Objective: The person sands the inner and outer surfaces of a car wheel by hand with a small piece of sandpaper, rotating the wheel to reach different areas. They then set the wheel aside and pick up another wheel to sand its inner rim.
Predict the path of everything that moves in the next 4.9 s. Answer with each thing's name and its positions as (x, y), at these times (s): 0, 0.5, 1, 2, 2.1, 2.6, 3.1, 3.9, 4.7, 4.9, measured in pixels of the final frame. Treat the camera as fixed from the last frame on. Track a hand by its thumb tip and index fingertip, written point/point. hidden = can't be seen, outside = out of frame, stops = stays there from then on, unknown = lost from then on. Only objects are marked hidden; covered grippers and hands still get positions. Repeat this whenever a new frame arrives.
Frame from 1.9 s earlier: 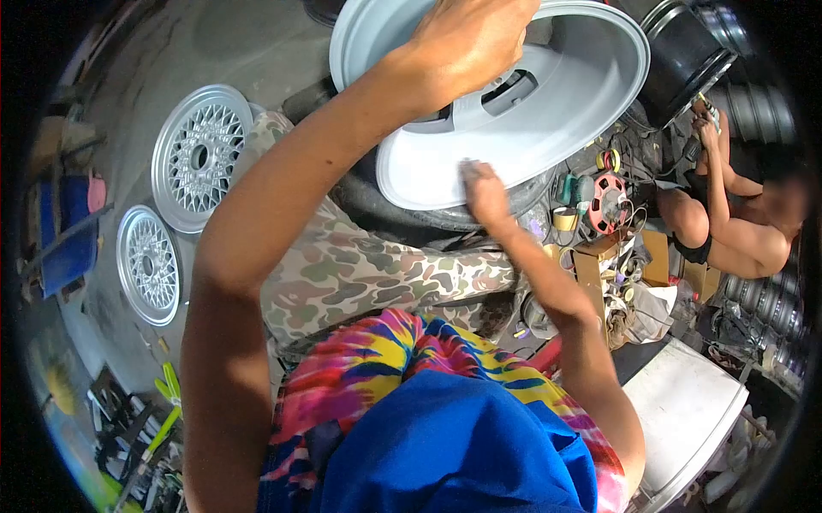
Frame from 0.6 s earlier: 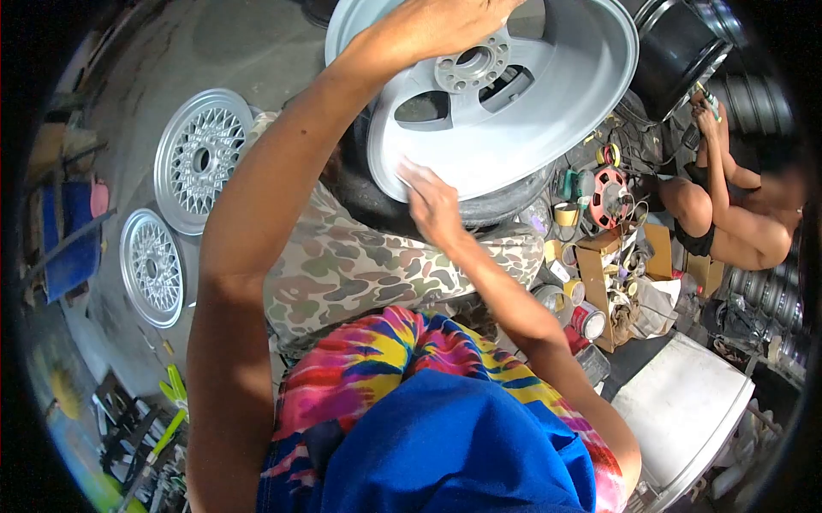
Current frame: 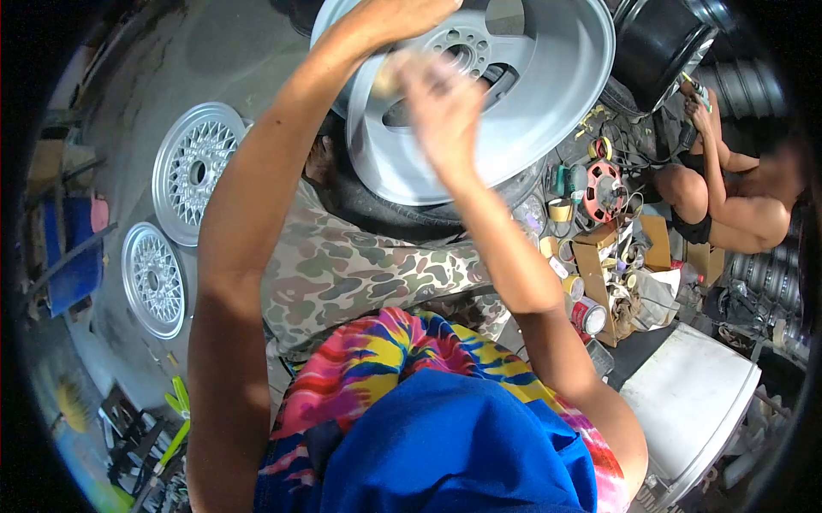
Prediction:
light gray five-spoke car wheel: (473, 64) (464, 69) (466, 68) (470, 75) (470, 77) (480, 80) (475, 75) (472, 74) (468, 70) (467, 65)
small tan sandpaper piece: (388, 77) (410, 181) (452, 190) (443, 156) (421, 155) (504, 139) (471, 138) (402, 140) (452, 126) (461, 119)
left hand: outside outside outside outside outside (349, 38)/(347, 52) outside outside stops
right hand: (411, 78)/(405, 65) (422, 185)/(409, 173) (459, 198)/(445, 181) (452, 153)/(443, 143) (429, 161)/(421, 144) (497, 148)/(491, 133) (403, 102)/(391, 90) (408, 147)/(394, 137) (458, 135)/(451, 124) (460, 129)/(457, 123)

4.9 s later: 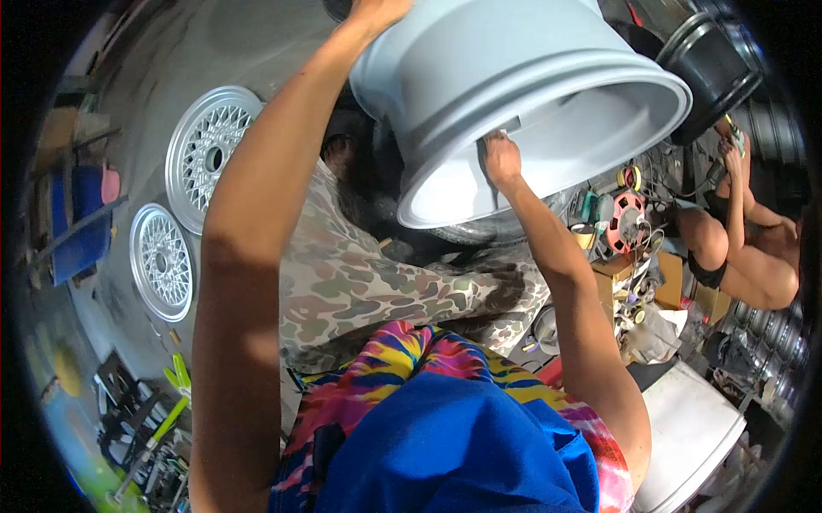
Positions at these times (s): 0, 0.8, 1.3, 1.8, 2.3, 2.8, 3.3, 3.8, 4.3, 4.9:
small tan sandpaper piece: (495, 133) (450, 142) (456, 136) (454, 139) (425, 146) (566, 98) (547, 107) (550, 99) (563, 109) (424, 169)
right hand: (492, 145)/(489, 137) (448, 149)/(440, 138) (454, 142)/(446, 132) (452, 143)/(444, 133) (426, 148)/(418, 139) (558, 121)/(557, 117) (546, 129)/(547, 129) (544, 116)/(544, 113) (567, 132)/(558, 115) (444, 182)/(430, 157)

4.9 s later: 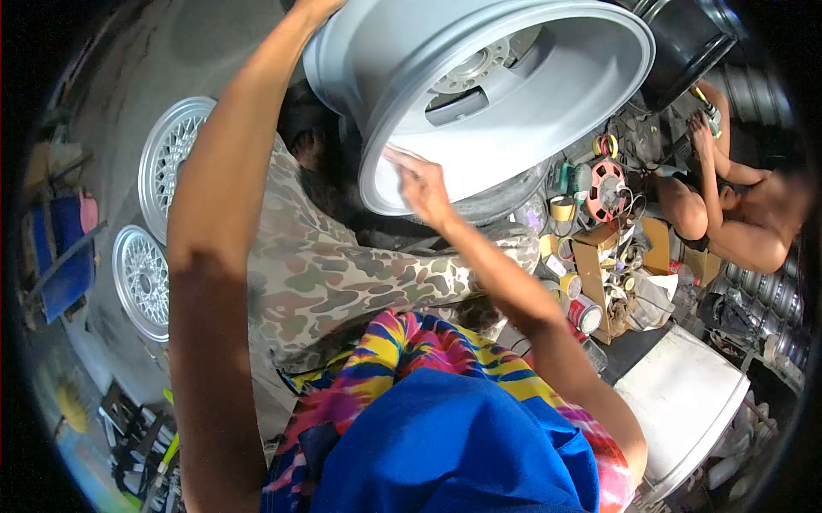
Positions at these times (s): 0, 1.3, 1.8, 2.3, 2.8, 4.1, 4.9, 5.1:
light gray five-spoke car wheel: (473, 74) (474, 69) (472, 72) (478, 77) (490, 82) (458, 43) (482, 78) (481, 78)
small tan sandpaper piece: (392, 154) (526, 163) (552, 107) (481, 221) hidden (453, 224) (477, 198) (479, 138)
left hand: outside outside outside (604, 16)/outside (526, 267)/(516, 256) outside (586, 17)/(568, 22) (596, 9)/(590, 16)
right hand: (413, 164)/(397, 141) (526, 171)/(524, 162) (565, 131)/(557, 101) (488, 220)/(479, 211) (469, 228)/(463, 218) (451, 230)/(448, 228) (478, 202)/(462, 196) (485, 151)/(486, 135)

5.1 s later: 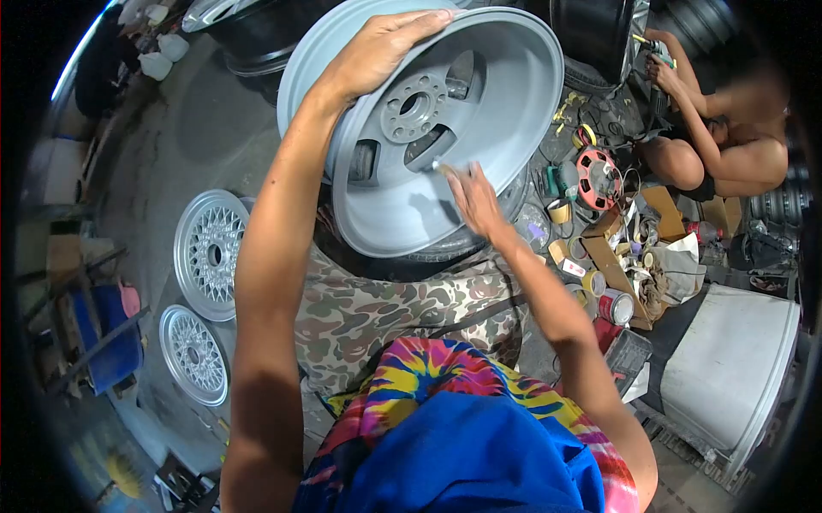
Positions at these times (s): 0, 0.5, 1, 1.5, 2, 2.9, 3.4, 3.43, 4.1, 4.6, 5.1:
small tan sandpaper piece: (443, 168) (409, 121) (408, 118) (448, 113) (449, 75) (417, 69) hidden hidden hidden (465, 108) (464, 119)
left hand: (444, 27)/(453, 32) (461, 37)/(467, 26) (437, 9)/(444, 16) (329, 18)/(322, 45) (326, 18)/(312, 39) (322, 19)/(314, 39) (321, 20)/(313, 39) (321, 20)/(313, 39) (323, 21)/(314, 40) (329, 20)/(318, 41) (333, 20)/(316, 38)
right hand: (451, 177)/(449, 164) (406, 122)/(410, 119) (411, 130)/(412, 117) (461, 104)/(441, 112) (441, 72)/(440, 81) (416, 76)/(417, 72) (390, 81)/(398, 88) (378, 94)/(388, 95) (398, 103)/(394, 90) (465, 110)/(469, 102) (458, 120)/(459, 121)

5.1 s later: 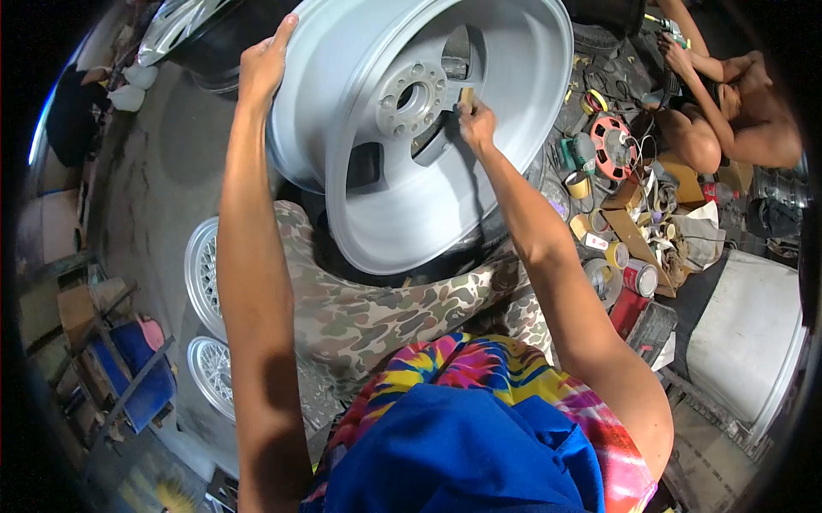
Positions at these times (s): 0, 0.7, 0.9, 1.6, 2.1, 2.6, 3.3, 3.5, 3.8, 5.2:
small tan sandpaper piece: (466, 97) (438, 121) (445, 109) (446, 105) (463, 103) (449, 101) (447, 105) (469, 79) (455, 119) (415, 171)
right hand: (460, 100)/(461, 100) (433, 119)/(431, 109) (438, 112)/(437, 104) (444, 108)/(443, 100) (455, 104)/(448, 106) (447, 105)/(443, 107) (454, 99)/(447, 98) (468, 95)/(469, 85) (462, 122)/(464, 118) (410, 176)/(412, 180)

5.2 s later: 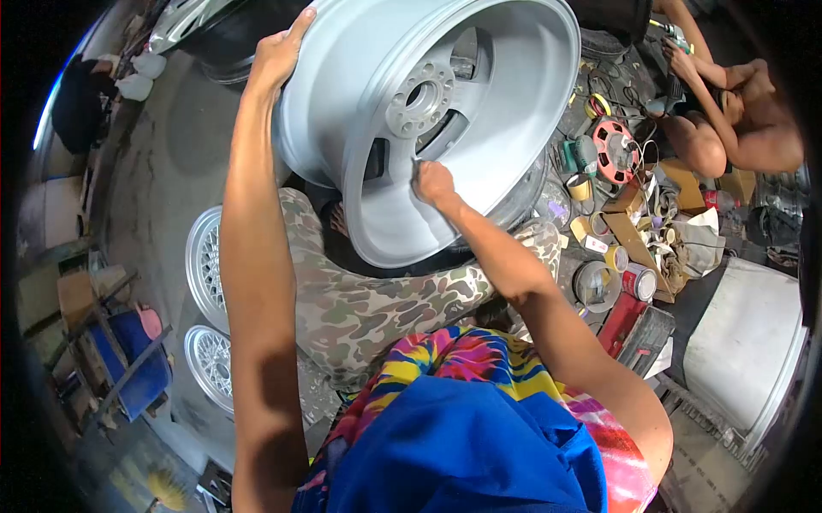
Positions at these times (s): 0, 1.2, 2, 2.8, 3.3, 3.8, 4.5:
small tan sandpaper piece: (419, 167) hidden (464, 39) (488, 78) (498, 95) (381, 195) (440, 180)
left hand: (310, 13)/(307, 38) (316, 14)/(303, 40) (317, 10)/(305, 39) (313, 9)/(302, 38) (314, 12)/(305, 31) (306, 16)/(300, 41) (431, 36)/(432, 3)
right hand: (414, 171)/(416, 175) (346, 154)/(337, 149) (451, 52)/(442, 46) (434, 3)/outside (503, 110)/(502, 103) (388, 198)/(385, 194) (448, 186)/(444, 185)

